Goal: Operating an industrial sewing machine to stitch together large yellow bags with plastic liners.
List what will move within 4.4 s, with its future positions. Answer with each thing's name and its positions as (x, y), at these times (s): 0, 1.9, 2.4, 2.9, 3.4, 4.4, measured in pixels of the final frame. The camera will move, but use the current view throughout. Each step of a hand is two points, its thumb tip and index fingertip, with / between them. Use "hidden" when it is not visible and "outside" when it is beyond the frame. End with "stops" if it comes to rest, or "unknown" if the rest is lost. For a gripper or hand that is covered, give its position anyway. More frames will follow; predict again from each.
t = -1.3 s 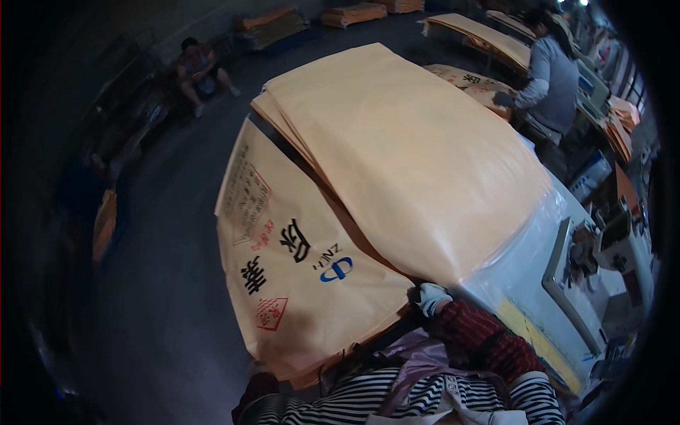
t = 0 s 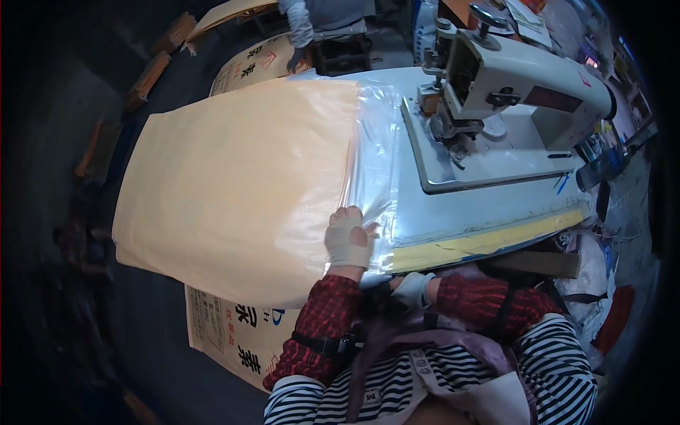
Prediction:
large yellow woven bag with clear plastic liner: (255, 186) (240, 211) (238, 220) (255, 234) (242, 243) (255, 253)
left hand: (366, 224)/(357, 220) (172, 325)/(175, 320) (218, 380)/(211, 374) (240, 348)/(229, 339) (206, 401)/(211, 366) (178, 402)/(175, 379)
right hand: (388, 302)/(384, 293) (361, 222)/(356, 214) (332, 152)/(324, 144) (420, 225)/(410, 218) (379, 249)/(373, 242) (406, 259)/(398, 253)

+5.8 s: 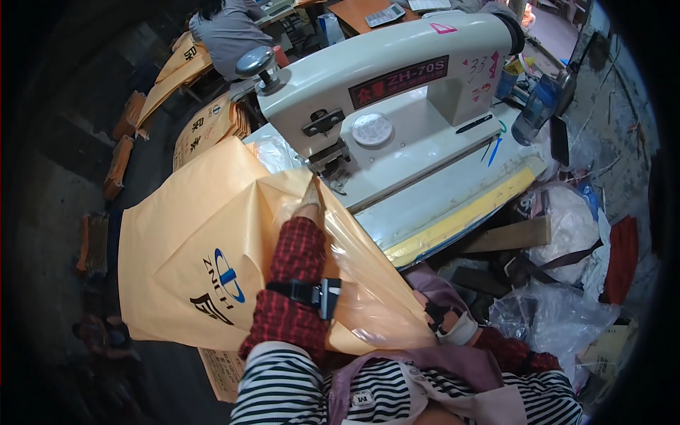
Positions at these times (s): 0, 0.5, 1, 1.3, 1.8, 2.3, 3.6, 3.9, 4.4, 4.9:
large yellow woven bag with clear plastic liner: (239, 260) (223, 235) (227, 254) (226, 253) (237, 263) (227, 233) (230, 241) (234, 229) (241, 244) (239, 255)
left hand: (314, 175)/(323, 176) (270, 310)/(269, 310) (353, 332)/(351, 320) (317, 304)/(314, 300) (354, 392)/(349, 386) (319, 338)/(313, 328) (375, 338)/(370, 333) (333, 304)/(340, 296) (358, 355)/(360, 352) (316, 261)/(312, 251)
right hand: (412, 308)/(405, 289) (343, 231)/(334, 194) (341, 247)/(339, 209) (343, 249)/(342, 211) (338, 257)/(333, 220) (322, 202)/(343, 202) (336, 235)/(333, 199) (344, 271)/(351, 248) (331, 221)/(331, 192) (373, 306)/(355, 304)

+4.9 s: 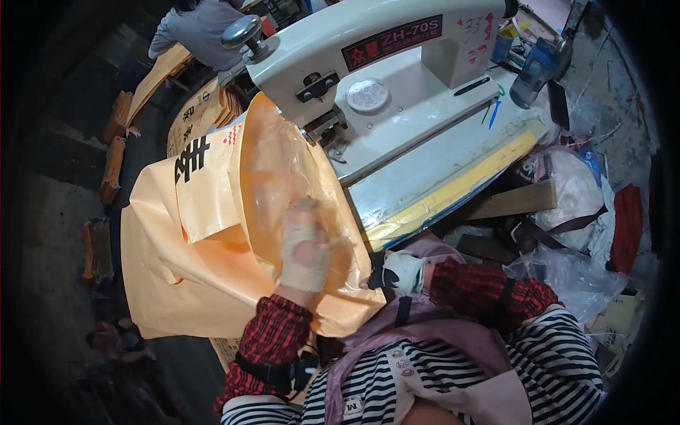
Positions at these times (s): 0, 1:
left hand: (319, 232)/(314, 222) (371, 247)/(364, 237)
right hand: (381, 276)/(363, 276) (383, 248)/(376, 236)

